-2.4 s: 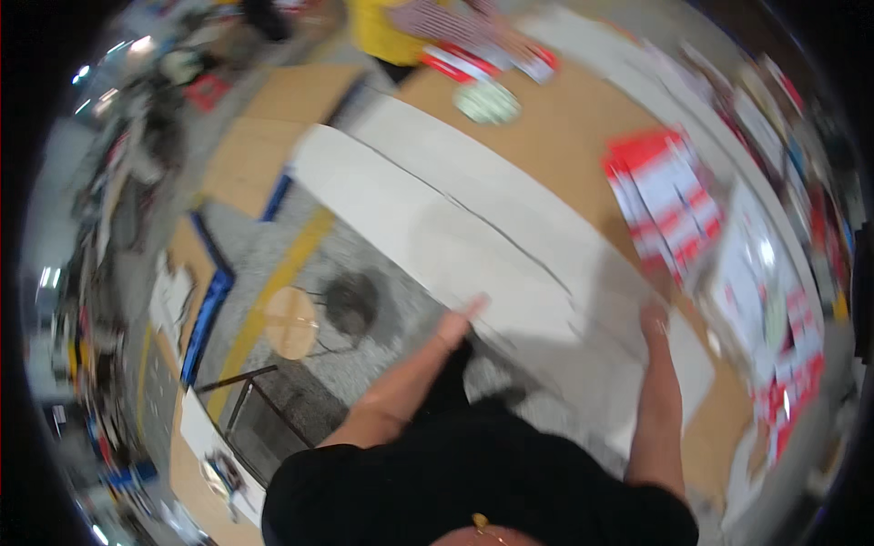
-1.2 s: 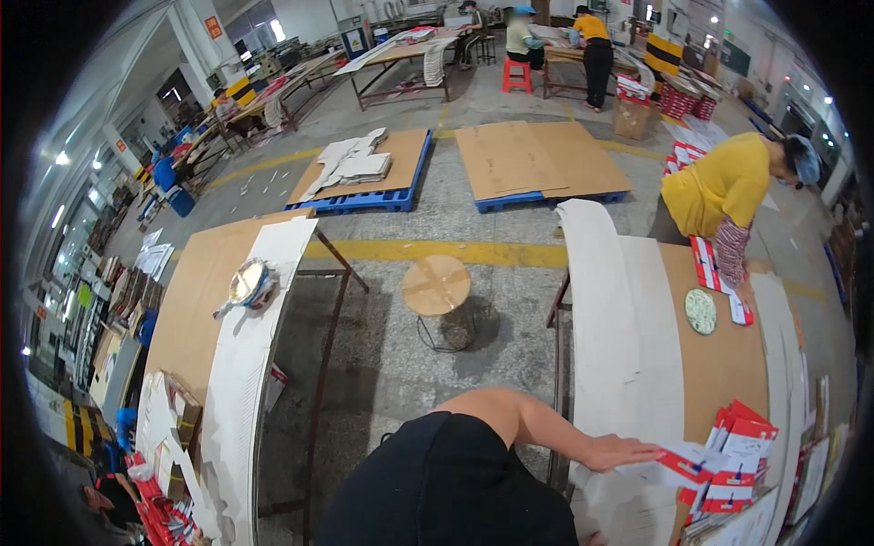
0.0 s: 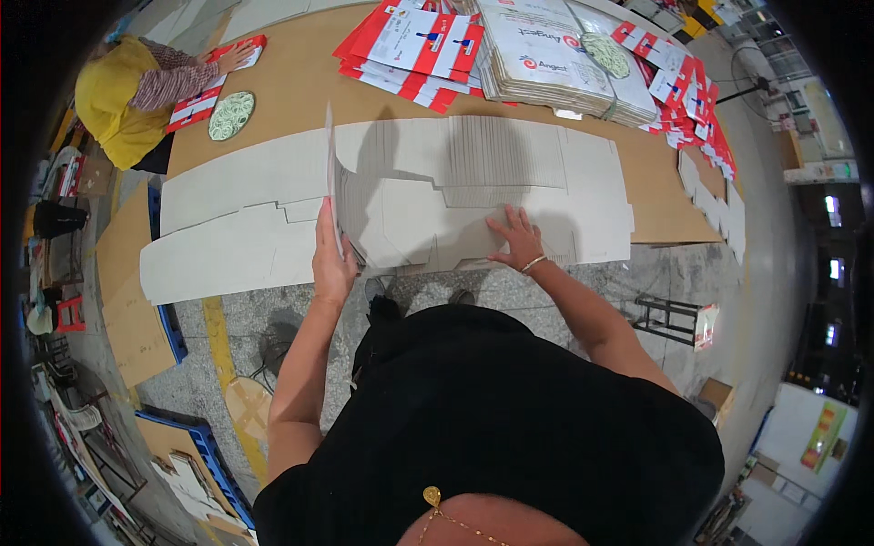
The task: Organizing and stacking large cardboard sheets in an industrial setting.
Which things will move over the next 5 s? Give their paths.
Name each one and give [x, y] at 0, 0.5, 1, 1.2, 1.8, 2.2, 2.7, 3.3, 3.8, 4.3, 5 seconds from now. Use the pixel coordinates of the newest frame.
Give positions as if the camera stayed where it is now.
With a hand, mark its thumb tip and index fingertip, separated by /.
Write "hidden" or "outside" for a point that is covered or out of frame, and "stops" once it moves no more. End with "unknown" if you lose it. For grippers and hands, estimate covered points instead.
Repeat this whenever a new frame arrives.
fanned stack of white cardboard box blanks: [366, 212] [362, 198] [395, 224] [355, 235] [339, 226] [353, 230] [346, 229] [350, 236] [353, 233] [352, 234] [360, 218]
left hand: [341, 237]/[324, 216] [322, 236]/[308, 211] [319, 259]/[318, 249] [314, 256]/[317, 254] [328, 251]/[315, 232] [300, 254]/[306, 250] [308, 253]/[306, 241] [305, 258]/[296, 253] [297, 254]/[295, 249] [295, 252]/[302, 253] [328, 244]/[309, 212]
right hand: [493, 261]/[491, 221] [481, 255]/[480, 217] [494, 224]/[492, 196] [473, 167]/[458, 149] [472, 231]/[458, 194] [467, 264]/[456, 225] [472, 264]/[462, 226] unknown

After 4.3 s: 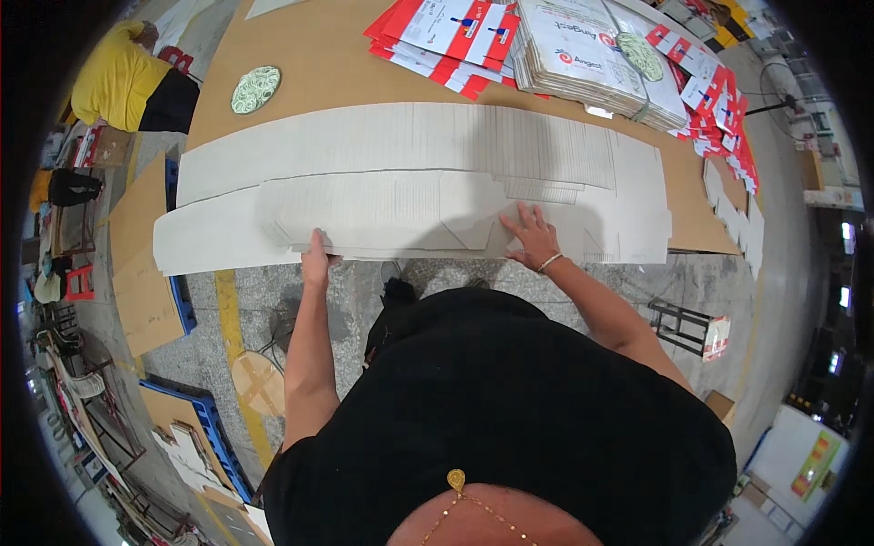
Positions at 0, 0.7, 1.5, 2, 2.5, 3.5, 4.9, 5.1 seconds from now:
fanned stack of white cardboard box blanks: [380, 213] [391, 198] [362, 205] [390, 198] [430, 170] [336, 208] [352, 206] [343, 224]
left hand: [320, 226]/[326, 228] [356, 220]/[340, 187] [326, 221]/[325, 214] [357, 211]/[343, 181] [406, 202]/[390, 161] [362, 202]/[330, 178] [332, 237]/[336, 231] [306, 246]/[319, 244]

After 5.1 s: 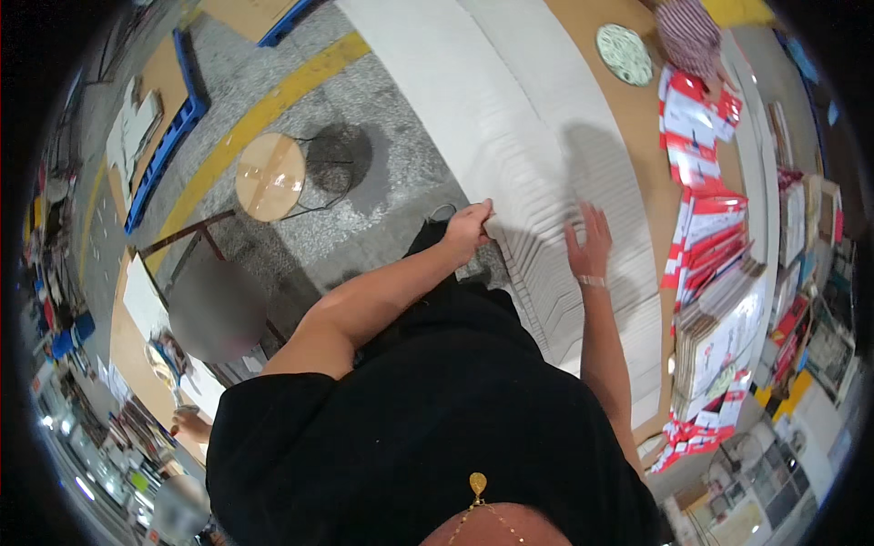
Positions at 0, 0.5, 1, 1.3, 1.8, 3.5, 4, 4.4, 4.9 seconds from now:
fanned stack of white cardboard box blanks: [533, 239] [541, 219] [537, 220] [537, 218] [533, 217] [541, 222] [541, 222] [534, 223] [530, 218]
left hand: [490, 202]/[497, 213] [487, 181]/[492, 193] [492, 180]/[489, 195] [495, 182]/[492, 195] [487, 172]/[489, 139] [489, 171]/[507, 150] [489, 172]/[506, 150] [481, 200]/[487, 168] [477, 178]/[484, 143]
right hand: [572, 228]/[588, 208] [559, 178]/[569, 175] [557, 180]/[569, 175] [557, 176]/[567, 176] [555, 173]/[563, 177] [560, 168]/[571, 174] [558, 173]/[570, 176] [554, 171]/[566, 165] [554, 160]/[565, 166]

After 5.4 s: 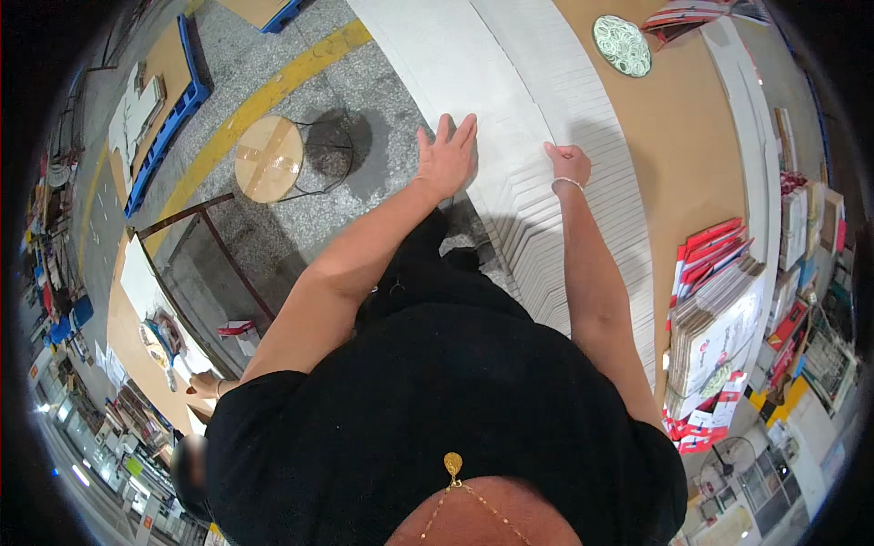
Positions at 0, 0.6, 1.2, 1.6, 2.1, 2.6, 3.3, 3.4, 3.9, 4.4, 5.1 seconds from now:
fanned stack of white cardboard box blanks: [522, 198] [504, 167] [506, 174] [526, 204] [519, 205] [520, 203] [518, 206] [518, 203] [520, 210] [522, 213] [536, 236]
left hand: [469, 158]/[473, 124] [441, 105]/[414, 108] [442, 131]/[426, 136] [478, 177]/[477, 197] [466, 149]/[447, 158] [472, 141]/[445, 142] [469, 141]/[444, 141] [471, 141]/[443, 142] [475, 144]/[447, 140] [478, 144]/[450, 139] [491, 178]/[470, 172]
right hand: [544, 145]/[556, 154] [517, 95]/[525, 83] [560, 108]/[559, 92] [549, 160]/[548, 138] [549, 151]/[548, 133] [547, 154]/[558, 152] [544, 148]/[553, 154] [544, 149]/[553, 154] [542, 160]/[555, 166] [543, 161]/[555, 167] [562, 203]/[571, 207]

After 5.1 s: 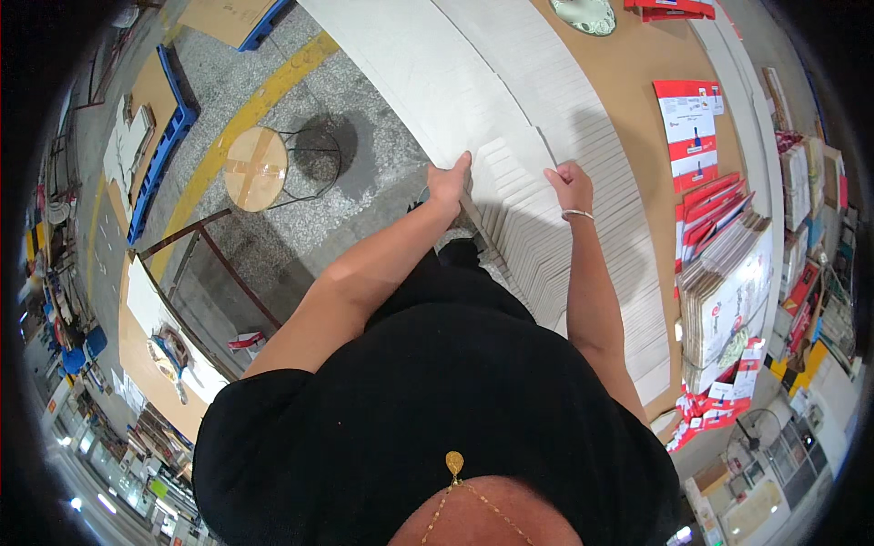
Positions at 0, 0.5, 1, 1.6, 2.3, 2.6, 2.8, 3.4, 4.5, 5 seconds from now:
fanned stack of white cardboard box blanks: [522, 209] [520, 215] [518, 218] [524, 218] [527, 230] [525, 228] [526, 225] [512, 202] [531, 236] [534, 246]
left hand: [468, 156]/[449, 154] [472, 158]/[444, 152] [474, 161]/[445, 154] [476, 169]/[447, 163] [480, 178]/[454, 167] [482, 177]/[455, 166] [480, 182]/[454, 179] [463, 159]/[438, 171] [489, 209]/[490, 220] [496, 197]/[463, 186]
right hand: [546, 173]/[557, 177] [543, 167]/[553, 172] [544, 173]/[555, 178] [548, 176]/[559, 181] [549, 190]/[560, 192] [549, 186]/[560, 189] [551, 182]/[561, 181] [521, 122]/[534, 106] [556, 194]/[564, 185] [563, 221]/[574, 213]

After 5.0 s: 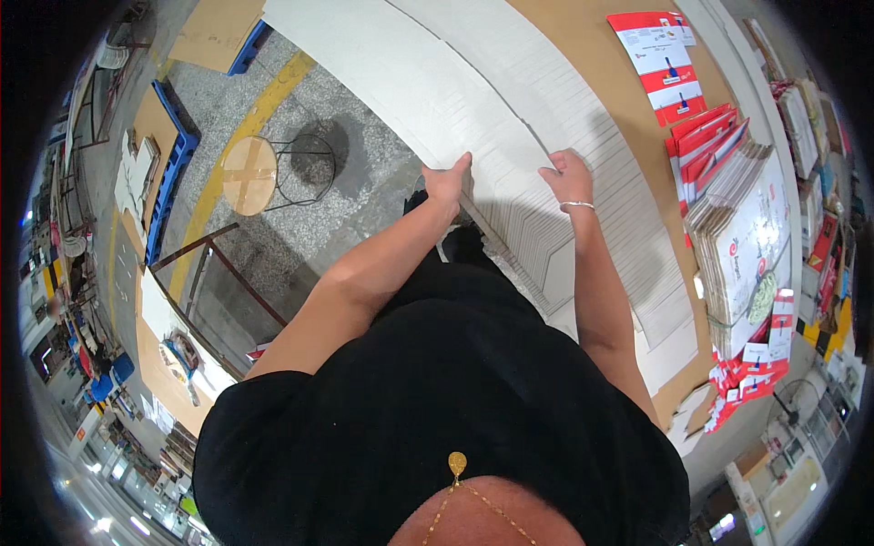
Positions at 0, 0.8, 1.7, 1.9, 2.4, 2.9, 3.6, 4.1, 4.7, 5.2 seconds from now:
fanned stack of white cardboard box blanks: [515, 199] [514, 200] [515, 199] [519, 200] [523, 208] [529, 217] [552, 241] [568, 268] [603, 292] [611, 292]
left hand: [469, 156]/[438, 154] [465, 157]/[435, 155] [464, 157]/[433, 161] [450, 186]/[426, 162] [486, 168]/[494, 154] [499, 184]/[486, 189] [491, 214]/[503, 211] [538, 273]/[538, 256] [571, 304]/[577, 279] [582, 292]/[590, 274]
right hand: [543, 171]/[555, 162] [540, 161]/[553, 165] [541, 158]/[553, 164] [550, 168]/[563, 170] [556, 178]/[560, 175] [569, 207]/[576, 205] [627, 295]/[639, 289] [616, 352]/[640, 348] stops

